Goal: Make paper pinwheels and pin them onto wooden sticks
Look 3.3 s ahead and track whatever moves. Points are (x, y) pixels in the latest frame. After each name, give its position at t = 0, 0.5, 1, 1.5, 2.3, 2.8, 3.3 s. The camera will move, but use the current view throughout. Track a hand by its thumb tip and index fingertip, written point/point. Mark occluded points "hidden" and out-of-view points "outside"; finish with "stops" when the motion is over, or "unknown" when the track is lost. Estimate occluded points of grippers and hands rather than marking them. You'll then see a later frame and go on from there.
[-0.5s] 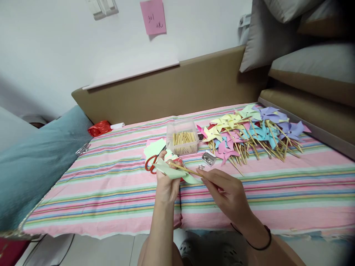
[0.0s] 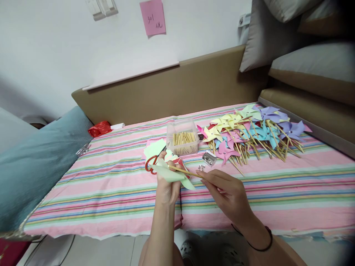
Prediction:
light green paper pinwheel: (172, 174) (167, 177) (173, 159) (162, 160) (169, 152) (176, 145) (259, 102)
wooden stick: (188, 173) (185, 176) (187, 175) (186, 175) (191, 168) (192, 161) (264, 127)
left hand: (175, 167)/(164, 155) (169, 166)/(163, 153) (173, 158)/(154, 154) (164, 158)/(147, 158) (169, 158)/(158, 156) (181, 159)/(170, 155) (187, 160)/(180, 157)
right hand: (205, 182)/(195, 172) (203, 184)/(192, 176) (192, 189)/(191, 185) (195, 190)/(195, 190) (200, 184)/(200, 186) (202, 177)/(202, 178) (261, 137)/(258, 140)

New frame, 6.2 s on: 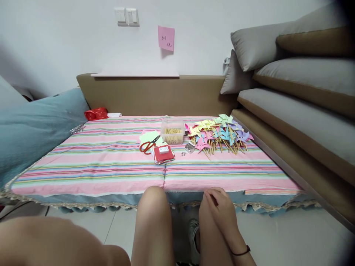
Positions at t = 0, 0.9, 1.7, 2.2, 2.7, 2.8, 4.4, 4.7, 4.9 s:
red paper square: (164, 154) (164, 154) (164, 154) (164, 154) (164, 154) (162, 154) (171, 149) (179, 142) (179, 142)
right hand: (207, 193)/(204, 193) (207, 193)/(204, 193) (206, 195)/(204, 194) (188, 163)/(189, 165) (171, 156)/(168, 156) (168, 160)/(165, 158) (175, 149)/(175, 150) (184, 142)/(184, 144) (184, 143)/(185, 144)

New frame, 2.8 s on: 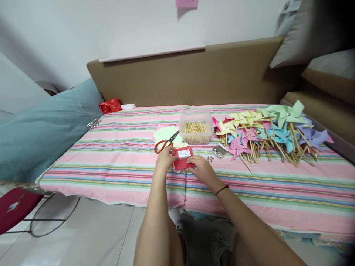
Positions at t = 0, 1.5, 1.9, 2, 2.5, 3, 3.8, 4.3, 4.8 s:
red paper square: (183, 159) (194, 153) (208, 146) (208, 147) (206, 148) (204, 151) (207, 153) (205, 152) (208, 155)
left hand: (176, 158)/(175, 150) (179, 157)/(178, 157) (181, 160)/(179, 154) (180, 160)/(179, 154) (185, 140)/(191, 146) (203, 148)/(199, 146) (206, 152)/(202, 147) (203, 150)/(200, 147) (207, 154)/(205, 150)
right hand: (190, 167)/(186, 165) (200, 153)/(200, 154) (215, 147)/(215, 148) (215, 148)/(217, 149) (217, 149)/(216, 151) (216, 152)/(217, 151) (220, 149)/(220, 146) (217, 155)/(215, 151) (213, 153)/(215, 154)

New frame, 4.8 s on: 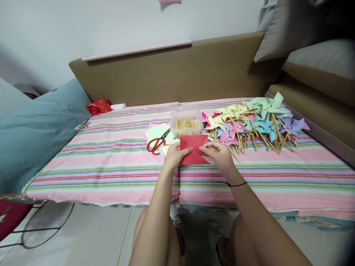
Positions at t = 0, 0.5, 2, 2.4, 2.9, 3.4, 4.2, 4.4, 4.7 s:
red paper square: (195, 150) (197, 150) (198, 162) (199, 163) (199, 163) (199, 163) (199, 163) (200, 163) (202, 167)
left hand: (196, 149)/(193, 145) (199, 149)/(195, 143) (196, 142)/(194, 145) (202, 157)/(196, 147) (200, 157)/(195, 153) (201, 157)/(194, 153) (200, 156)/(194, 153) (200, 158)/(194, 153) (200, 166)/(194, 156)
right hand: (200, 147)/(203, 148) (199, 148)/(204, 148) (200, 158)/(204, 141) (200, 159)/(204, 141) (200, 160)/(202, 141) (200, 159)/(203, 142) (199, 159)/(203, 142) (200, 160)/(203, 143) (201, 166)/(201, 147)

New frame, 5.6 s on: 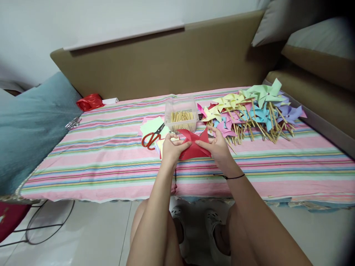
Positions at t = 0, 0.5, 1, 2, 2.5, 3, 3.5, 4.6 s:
red paper square: (194, 146) (193, 147) (194, 146) (193, 145) (193, 148) (183, 136) (183, 135) (191, 134)
left hand: (194, 142)/(177, 138) (194, 144)/(178, 138) (196, 144)/(179, 138) (193, 142)/(177, 137) (195, 146)/(178, 138) (179, 135)/(165, 137) (179, 134)/(164, 138) (190, 136)/(173, 140)
right hand: (197, 141)/(206, 126) (195, 141)/(207, 126) (196, 141)/(207, 126) (196, 141)/(205, 127) (195, 145)/(203, 128) (198, 139)/(200, 138) (197, 138)/(203, 138) (193, 137)/(196, 138)

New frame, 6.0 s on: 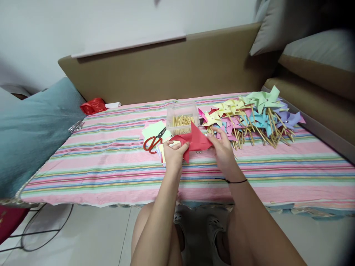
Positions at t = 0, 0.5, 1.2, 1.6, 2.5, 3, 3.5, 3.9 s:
red paper square: (192, 141) (192, 148) (193, 149) (194, 149) stops
left hand: (189, 141)/(172, 142) (190, 148)/(173, 142) (193, 149)/(176, 142) (193, 149)/(177, 141) (195, 150)/(179, 141) stops
right hand: (207, 134)/(211, 128) (203, 150)/(202, 147) (196, 147)/(201, 147) (197, 148)/(202, 148) (203, 142)/(206, 145) (196, 150)/(201, 149) (197, 149)/(206, 140) (197, 149)/(210, 132)

